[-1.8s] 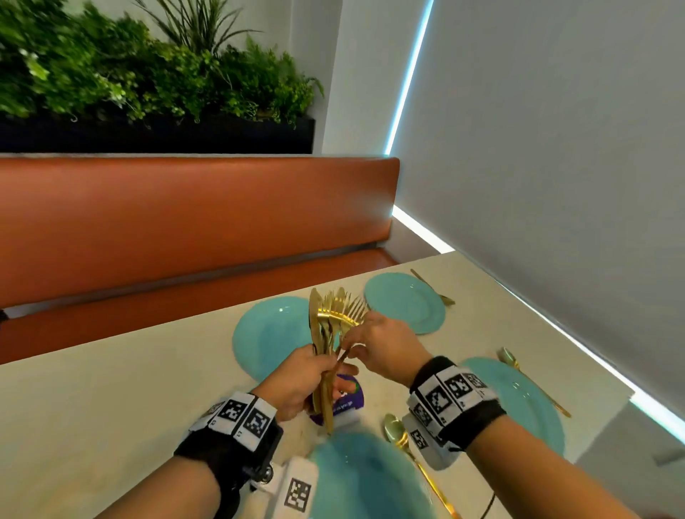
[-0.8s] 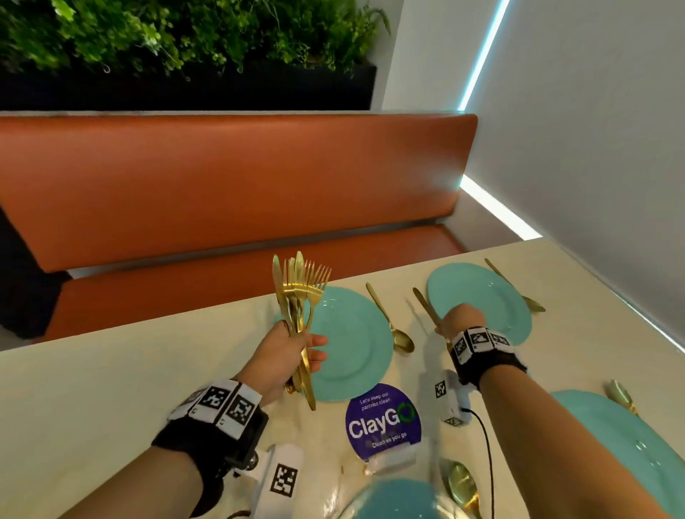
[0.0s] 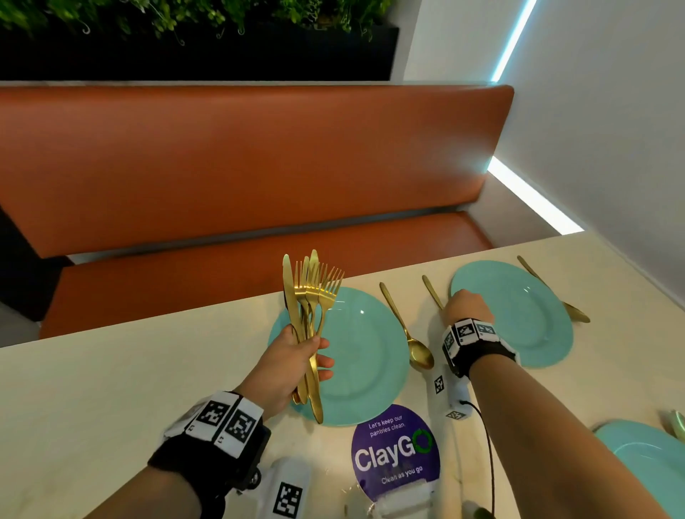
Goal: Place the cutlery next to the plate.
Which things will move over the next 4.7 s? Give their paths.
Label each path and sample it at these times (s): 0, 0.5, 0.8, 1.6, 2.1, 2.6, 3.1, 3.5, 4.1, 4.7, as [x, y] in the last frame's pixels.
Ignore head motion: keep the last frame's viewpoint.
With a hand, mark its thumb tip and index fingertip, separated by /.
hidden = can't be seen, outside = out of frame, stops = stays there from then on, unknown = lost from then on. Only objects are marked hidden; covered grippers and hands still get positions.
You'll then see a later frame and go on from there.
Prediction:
bunch of gold cutlery: [306, 323] [304, 329] [307, 348] outside [54, 464] [90, 400] [106, 393] [106, 392] [78, 495] outside
gold fork: hidden hidden [338, 334] outside [256, 411] [255, 351] [249, 338] [247, 339] [252, 351] [258, 363]
left hand: [316, 332]/[320, 329] [312, 338]/[318, 333] [317, 353]/[323, 350] outside [74, 481]/[71, 480] [108, 412]/[106, 411] [119, 406]/[120, 401] [118, 405]/[122, 398] [106, 507]/[114, 513] outside
right hand: [460, 306]/[458, 310] [456, 305]/[456, 308] [400, 298]/[394, 289] outside [266, 438]/[279, 433] [263, 366]/[270, 369] [257, 349]/[261, 349] [253, 351]/[259, 349] [117, 486]/[100, 518] outside

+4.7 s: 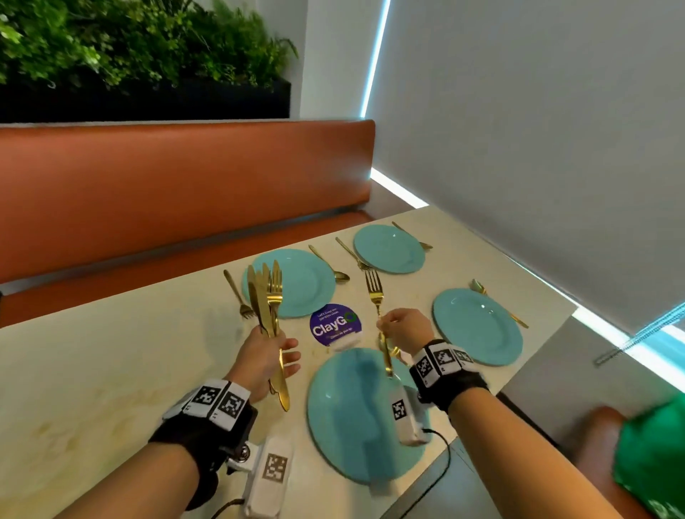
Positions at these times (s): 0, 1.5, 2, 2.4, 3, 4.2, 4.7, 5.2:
bunch of gold cutlery: [269, 324] [346, 325] [353, 328] [347, 337] [336, 356] [164, 461] [191, 449] [201, 449]
gold fork: [380, 319] [438, 335] [443, 344] stops
gold fork: hidden hidden hidden hidden [346, 339] [294, 436] [301, 435] [292, 428]
left hand: [283, 333]/[285, 328] [354, 331]/[358, 328] [361, 332]/[365, 330] [356, 342]/[360, 340] [345, 368]/[351, 360] [177, 467]/[178, 477] [198, 453]/[201, 454] [203, 453]/[211, 454]
right hand: [381, 323]/[378, 330] [448, 339]/[448, 342] [410, 363]/[420, 360] [418, 364]/[418, 369] [350, 352]/[350, 362] [304, 452]/[309, 453] [315, 444]/[318, 443] [285, 442]/[296, 449]

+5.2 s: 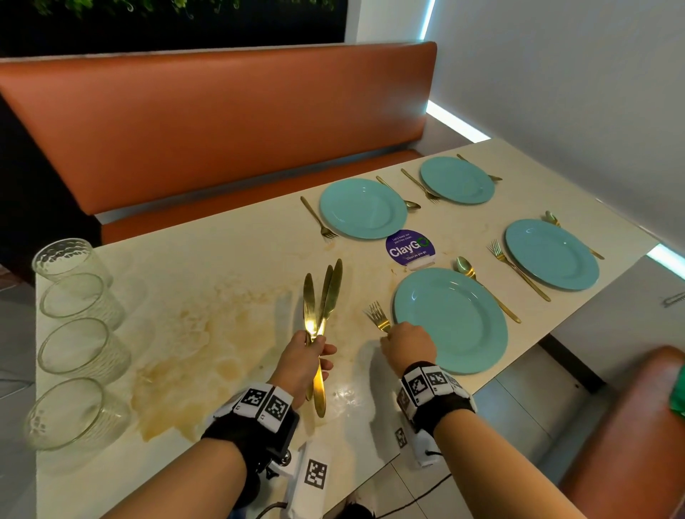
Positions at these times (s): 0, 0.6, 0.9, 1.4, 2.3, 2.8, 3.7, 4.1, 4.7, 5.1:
bunch of gold cutlery: [318, 332] [315, 354] [297, 352] [297, 358] [306, 358] [353, 323] [414, 248] [427, 249] [430, 252] [434, 251]
gold knife: hidden [354, 333] [375, 343] [379, 345] [385, 345] [401, 363] stops
gold knife: hidden hidden hidden hidden hidden [365, 303] [508, 261] [510, 265] stops
left hand: [321, 334]/[326, 336] [320, 358]/[325, 359] [301, 352]/[306, 353] [301, 355]/[306, 355] [310, 354]/[315, 356] [359, 324]/[370, 322] [423, 246]/[428, 246] [436, 245]/[438, 246] [439, 248]/[441, 249] [443, 249]/[447, 249]
right hand: [383, 335]/[390, 342] [352, 340]/[350, 349] [392, 357]/[391, 358] [393, 357]/[395, 361] [398, 356]/[402, 361] [368, 316]/[364, 327] [519, 270]/[512, 275] [516, 278]/[511, 282] [520, 279]/[515, 283] [519, 276]/[517, 280]

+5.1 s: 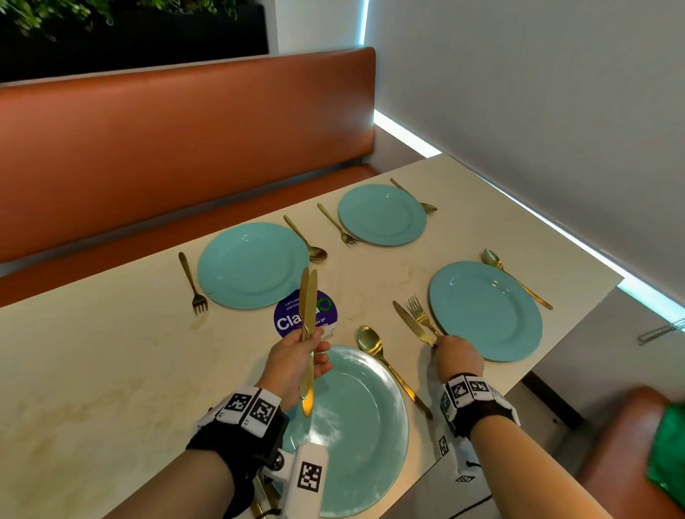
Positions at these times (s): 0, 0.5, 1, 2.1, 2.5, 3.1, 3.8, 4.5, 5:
bunch of gold cutlery: [308, 336] [301, 335] [255, 340] hidden hidden hidden hidden hidden hidden
gold knife: hidden [304, 326] [249, 345] [329, 236] [321, 224] [318, 219] [312, 226] stops
gold knife: hidden hidden hidden [192, 219] [191, 222] [190, 227] [198, 228] [194, 232] [194, 237]
left hand: [320, 332]/[326, 332] [300, 347]/[318, 341] [250, 352]/[254, 337] [213, 247]/[215, 241] [210, 254]/[212, 247] [210, 257]/[212, 250] [217, 258]/[217, 252] [215, 261]/[215, 255] [215, 266]/[215, 260]
right hand: [437, 347]/[437, 349] [305, 344]/[296, 337] [256, 351]/[247, 335] [331, 242]/[340, 240] [329, 224]/[332, 226] [331, 222]/[332, 224] [310, 236]/[318, 239] stops

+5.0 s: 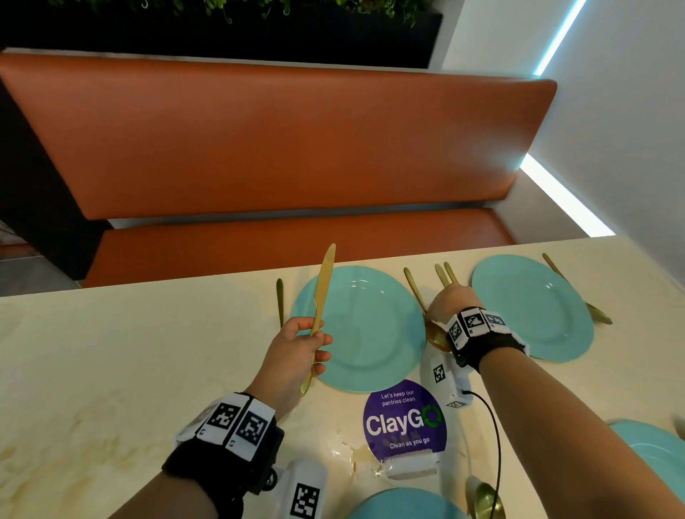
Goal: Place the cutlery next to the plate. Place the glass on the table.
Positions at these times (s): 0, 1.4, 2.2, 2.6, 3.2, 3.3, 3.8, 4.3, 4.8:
gold knife: [319, 315] [216, 418] [256, 304] [265, 305] [265, 306] [261, 306] [272, 342] stops
left hand: [319, 329]/[321, 320] [91, 421]/[96, 348] [117, 350]/[127, 326] [120, 355]/[132, 333] [112, 365]/[123, 342] [101, 370]/[114, 346] outside outside outside
right hand: [435, 309]/[444, 319] [210, 393]/[229, 390] [271, 315]/[272, 322] [280, 313]/[280, 321] [278, 317]/[280, 322] [269, 316]/[276, 319] outside/[53, 397] outside outside

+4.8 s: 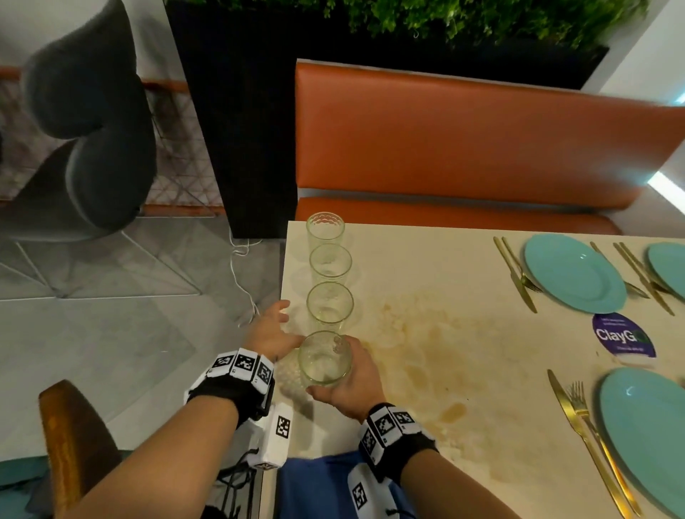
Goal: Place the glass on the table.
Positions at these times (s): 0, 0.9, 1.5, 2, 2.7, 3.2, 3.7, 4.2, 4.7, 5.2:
clear drinking glass: [324, 361] [626, 339] outside outside outside outside outside outside outside hidden
clear drinking glass: [330, 306] [512, 297] outside outside outside outside outside outside outside hidden
left hand: [309, 341]/[287, 305] [519, 330]/[490, 276] outside outside outside outside outside outside [660, 294]/[632, 274] [362, 225]/[349, 212]
right hand: [305, 391]/[333, 343] [599, 352]/[642, 332] outside outside outside outside outside outside outside [356, 307]/[384, 262]

